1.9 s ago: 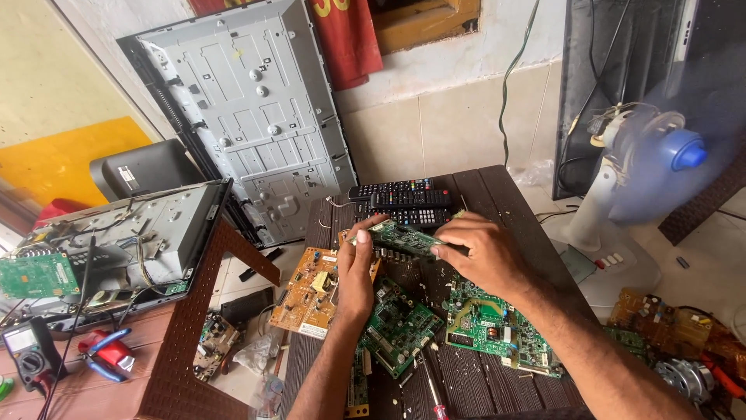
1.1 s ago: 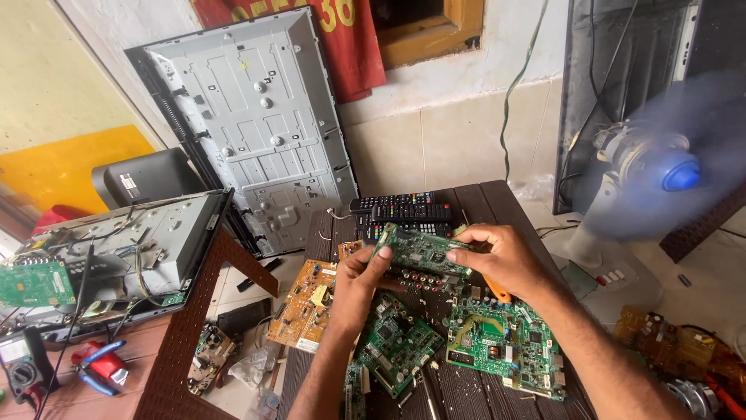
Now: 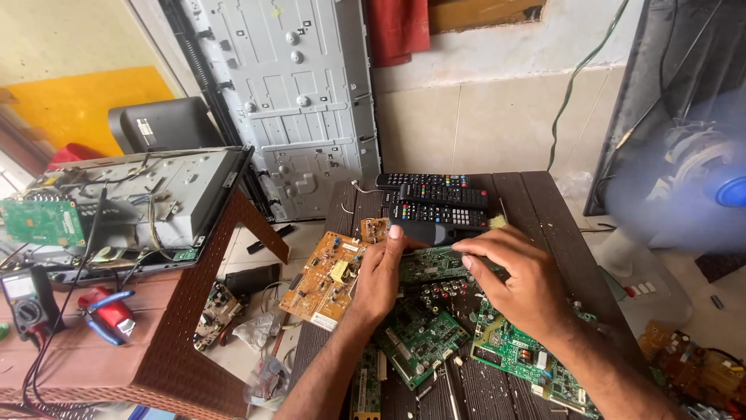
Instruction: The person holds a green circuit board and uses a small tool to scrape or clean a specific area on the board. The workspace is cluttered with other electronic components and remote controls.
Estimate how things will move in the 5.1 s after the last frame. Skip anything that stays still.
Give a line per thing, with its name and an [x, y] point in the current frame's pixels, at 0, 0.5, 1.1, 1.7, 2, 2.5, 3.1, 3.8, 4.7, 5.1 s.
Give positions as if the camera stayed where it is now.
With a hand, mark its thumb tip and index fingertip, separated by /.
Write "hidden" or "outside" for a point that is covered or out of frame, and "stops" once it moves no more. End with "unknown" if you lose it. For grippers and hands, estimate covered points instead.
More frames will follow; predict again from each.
left hand: [394, 227]/[433, 244] [393, 229]/[428, 249] [402, 236]/[427, 255] [401, 236]/[425, 254] [401, 235]/[426, 253] [401, 236]/[427, 253] [401, 236]/[428, 252] [401, 235]/[427, 253] [403, 233]/[427, 260] [402, 233]/[428, 260]
right hand: [470, 256]/[455, 244] [470, 249]/[461, 244] [462, 245]/[456, 243] [461, 246]/[453, 245] [458, 249]/[451, 248] [459, 253]/[454, 252] [460, 251]/[453, 252] [460, 252]/[453, 252] [457, 248]/[452, 255] [453, 250]/[450, 258]

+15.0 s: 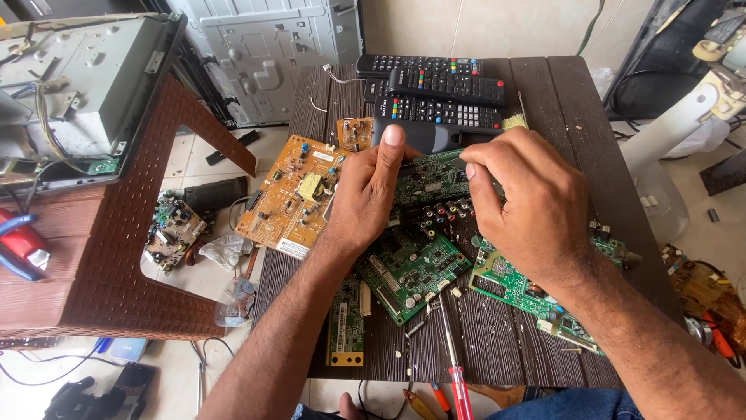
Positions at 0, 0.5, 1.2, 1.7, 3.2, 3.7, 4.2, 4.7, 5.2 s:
green circuit board with AV jacks: [432, 184] [433, 183] [447, 184] [442, 184] [454, 176] stops
thin metal scraping tool: [457, 157] [459, 160] hidden hidden [481, 149] hidden hidden hidden hidden
left hand: [396, 134]/[424, 174] [398, 135]/[420, 178] [378, 140]/[411, 164] [383, 142]/[411, 164] [436, 149]/[412, 187] [434, 149]/[408, 185] [437, 151]/[411, 185] [436, 150]/[402, 187] [432, 145]/[394, 186]
right hand: [478, 157]/[466, 161] [483, 158]/[473, 160] [503, 148]/[498, 161] [503, 146]/[494, 158] [500, 148]/[496, 146] [497, 144]/[487, 147] [490, 146]/[483, 144] stops

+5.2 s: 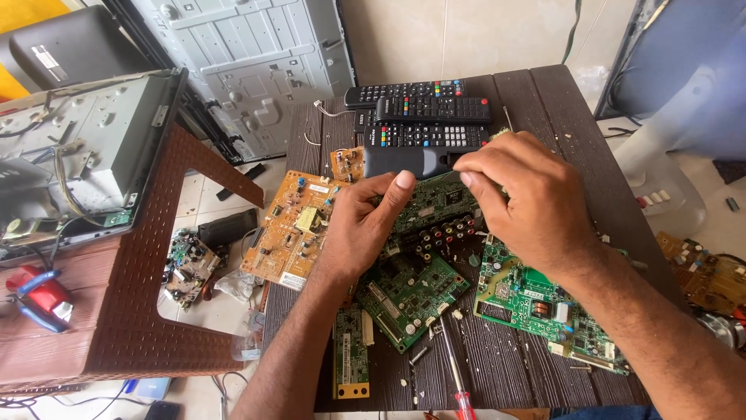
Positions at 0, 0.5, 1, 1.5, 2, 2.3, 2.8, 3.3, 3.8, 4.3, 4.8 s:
left hand: [410, 178]/[380, 219] [409, 179]/[380, 219] [408, 185]/[382, 222] [409, 175]/[386, 219] [420, 186]/[411, 211] [422, 187]/[419, 202] [418, 199]/[414, 191] [424, 208]/[421, 192] [417, 184]/[419, 197] [398, 170]/[395, 225] [399, 174]/[399, 220]
right hand: [469, 168]/[462, 169] [461, 169]/[455, 169] [459, 171]/[454, 173] [458, 193]/[452, 189] [468, 164]/[462, 158] [464, 167]/[462, 142] [469, 171]/[459, 156] [483, 168]/[472, 155] [483, 170]/[472, 154] [467, 185]/[452, 178] [466, 188]/[455, 184]

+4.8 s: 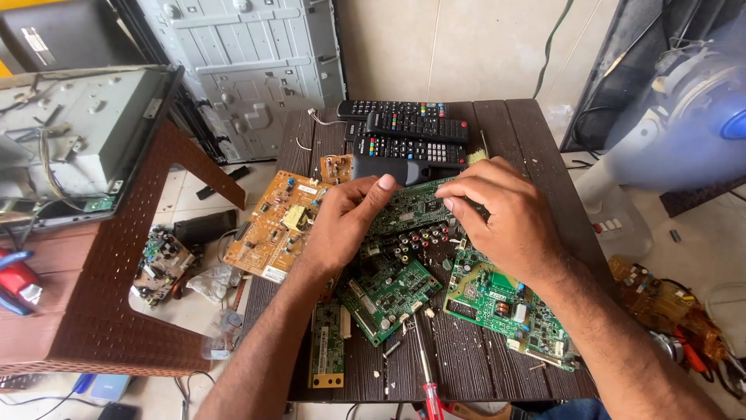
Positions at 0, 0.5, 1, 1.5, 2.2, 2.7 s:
green circuit board with AV jacks: [415, 212] [410, 212] [412, 212] [409, 212] [428, 216] [435, 223]
left hand: [390, 178]/[386, 221] [390, 179]/[387, 219] [389, 178]/[391, 215] [389, 179]/[394, 212] [397, 188]/[367, 225] [400, 192]/[367, 229]
right hand: [449, 195]/[440, 192] [447, 196]/[439, 196] [447, 197]/[441, 197] [437, 225]/[434, 232] outside outside

